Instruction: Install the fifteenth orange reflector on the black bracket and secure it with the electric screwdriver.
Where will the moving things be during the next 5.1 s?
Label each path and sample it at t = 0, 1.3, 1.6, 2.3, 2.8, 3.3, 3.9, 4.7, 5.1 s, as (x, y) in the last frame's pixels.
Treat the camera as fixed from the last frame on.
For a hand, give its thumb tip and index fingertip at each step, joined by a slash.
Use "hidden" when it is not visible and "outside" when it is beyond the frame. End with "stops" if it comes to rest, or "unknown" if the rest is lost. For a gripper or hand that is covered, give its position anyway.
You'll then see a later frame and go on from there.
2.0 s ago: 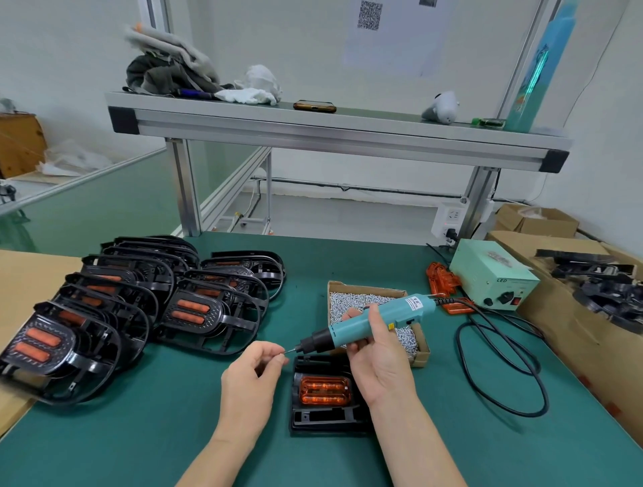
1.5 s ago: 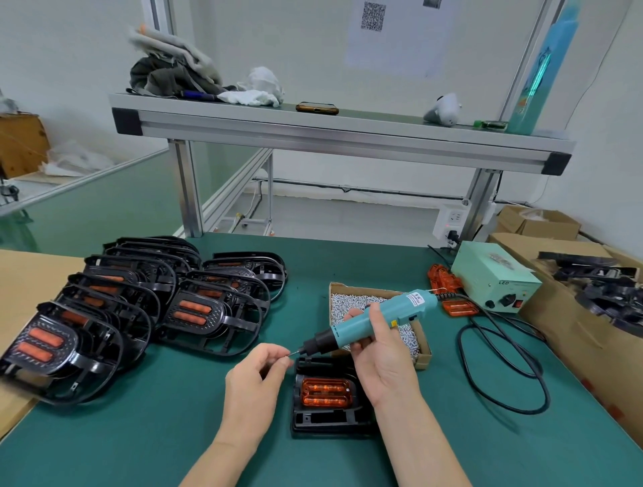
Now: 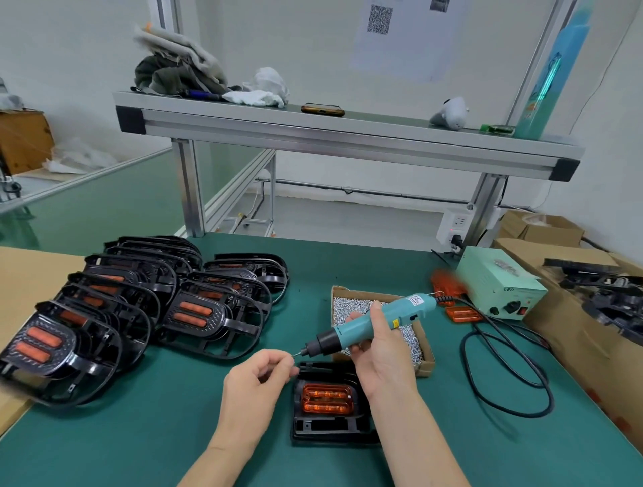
teal electric screwdriver: (369, 324) (374, 324) (374, 325) (377, 322) (380, 321) (380, 314) (368, 306) (378, 291) (371, 292)
small silver screw: (292, 356) (291, 356) (292, 356) (299, 363) (302, 362) (304, 367) (302, 369) (315, 379) (314, 386)
left hand: (291, 361)/(296, 359) (291, 364)/(291, 362) (291, 364)/(291, 361) (292, 371)/(296, 370) (297, 367)/(302, 372) (301, 373)/(303, 371) (299, 377)/(304, 370) (341, 438)/(312, 330) (339, 445)/(305, 332)
right hand: (370, 304)/(369, 305) (372, 302)/(372, 306) (374, 304)/(374, 307) (381, 297)/(379, 302) (379, 294)/(379, 302) (373, 289)/(376, 297) (357, 285)/(365, 287) (358, 269)/(369, 275) (347, 273)/(358, 281)

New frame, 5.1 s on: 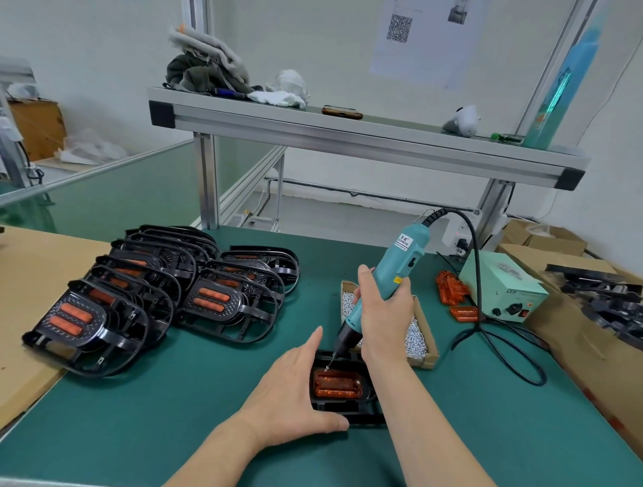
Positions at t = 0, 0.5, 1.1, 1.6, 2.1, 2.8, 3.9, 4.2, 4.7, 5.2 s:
teal electric screwdriver: (383, 284) (383, 283) (370, 294) (369, 294) (372, 299) (427, 280) (390, 304) stops
black bracket with orange reflector: (352, 390) (352, 392) (348, 392) (347, 391) (347, 392) (355, 391) (356, 388) (356, 383) (348, 356) (333, 348)
left hand: (348, 424)/(318, 321) (351, 423)/(316, 323) (350, 423)/(315, 323) (350, 423)/(316, 323) (350, 422)/(317, 323) (350, 426)/(319, 325) (349, 421)/(321, 326) (342, 401)/(319, 326) (323, 368)/(309, 321) (281, 328)/(286, 309)
right hand: (361, 266)/(371, 273) (363, 262)/(375, 268) (346, 277)/(355, 282) (344, 279)/(353, 285) (344, 290)/(353, 297) (427, 253)/(423, 265) (393, 303)/(396, 305) (412, 313)/(410, 311) (399, 364)/(389, 329) (371, 372)/(382, 358)

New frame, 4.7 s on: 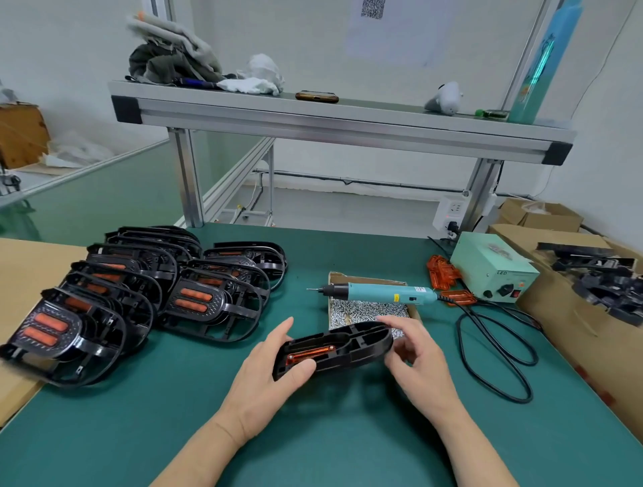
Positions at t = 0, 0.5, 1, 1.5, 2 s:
black bracket with orange reflector: (335, 348) (318, 343) (296, 294) (218, 311) (207, 309)
left hand: (307, 364)/(294, 316) (262, 325)/(270, 305) (244, 339)/(252, 354) (220, 365)/(204, 337) (228, 344)/(192, 317)
right hand: (388, 353)/(375, 319) (357, 364)/(367, 350) (343, 318)/(348, 325) (260, 323)/(272, 329) (249, 324)/(257, 323)

